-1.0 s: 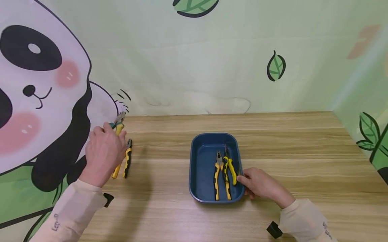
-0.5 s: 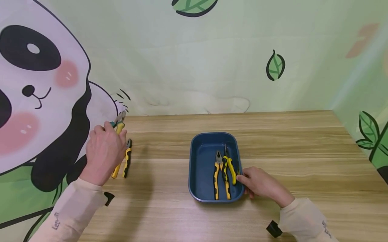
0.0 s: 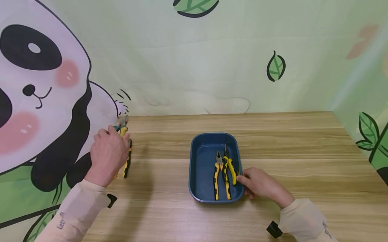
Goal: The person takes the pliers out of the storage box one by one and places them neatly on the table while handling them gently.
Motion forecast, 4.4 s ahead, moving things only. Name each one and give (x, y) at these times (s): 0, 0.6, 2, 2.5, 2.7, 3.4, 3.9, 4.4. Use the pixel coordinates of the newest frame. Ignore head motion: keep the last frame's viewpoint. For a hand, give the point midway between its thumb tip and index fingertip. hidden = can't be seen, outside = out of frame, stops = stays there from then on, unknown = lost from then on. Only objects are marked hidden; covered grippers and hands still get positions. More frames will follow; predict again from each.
olive-yellow pliers with green collars: (119, 133) (123, 139) (134, 147) (136, 149) (137, 150) (141, 151) stops
left hand: (123, 135) (127, 138) (137, 146) (138, 147) (138, 148) (142, 149) stops

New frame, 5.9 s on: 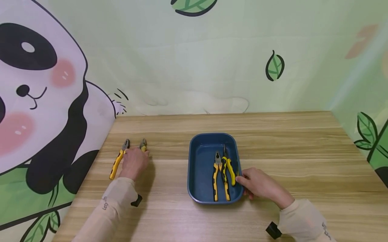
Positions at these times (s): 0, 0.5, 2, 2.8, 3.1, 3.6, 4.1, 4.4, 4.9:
left hand: (143, 150) (147, 154) (149, 158) (149, 158) (148, 159) (143, 157) (143, 148) (144, 142) (144, 137)

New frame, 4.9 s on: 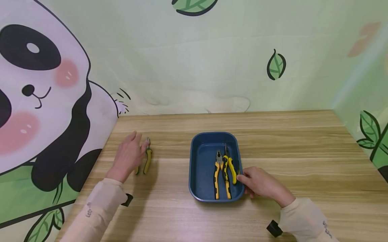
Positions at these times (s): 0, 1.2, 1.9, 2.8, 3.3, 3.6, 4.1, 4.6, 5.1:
left hand: (146, 136) (141, 124) (141, 122) (149, 126) (155, 127) (161, 128) (171, 131) (181, 134) (194, 136)

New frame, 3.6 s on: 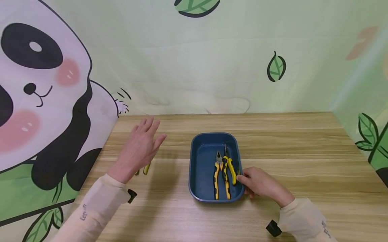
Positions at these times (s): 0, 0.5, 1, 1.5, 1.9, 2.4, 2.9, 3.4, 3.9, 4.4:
left hand: (162, 128) (172, 131) (181, 134) (195, 136) (203, 139) (211, 140) (219, 141) (223, 142) (222, 148) (223, 156)

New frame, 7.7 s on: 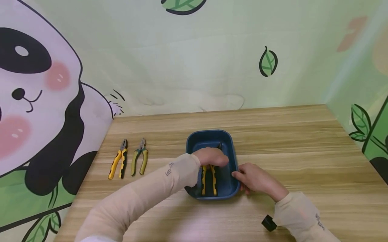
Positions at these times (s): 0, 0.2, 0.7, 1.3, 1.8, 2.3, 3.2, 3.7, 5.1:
yellow and black needle-nose pliers: (213, 155) (212, 154) (211, 154) (211, 154) (209, 153) (207, 152) (205, 147) (203, 140) (188, 116)
left hand: (219, 160) (219, 157) (215, 153) (216, 149) (214, 150) (209, 149) (208, 145) (206, 137) (191, 114)

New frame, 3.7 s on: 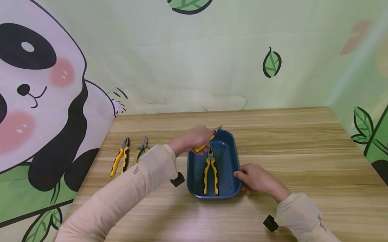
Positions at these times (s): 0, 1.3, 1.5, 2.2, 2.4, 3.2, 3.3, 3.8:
yellow and black needle-nose pliers: (206, 140) (192, 115) (189, 112) (183, 104) (183, 104) (185, 108) (185, 109) (183, 115)
left hand: (209, 136) (195, 113) (192, 111) (185, 111) (183, 111) (184, 112) (184, 112) (182, 117)

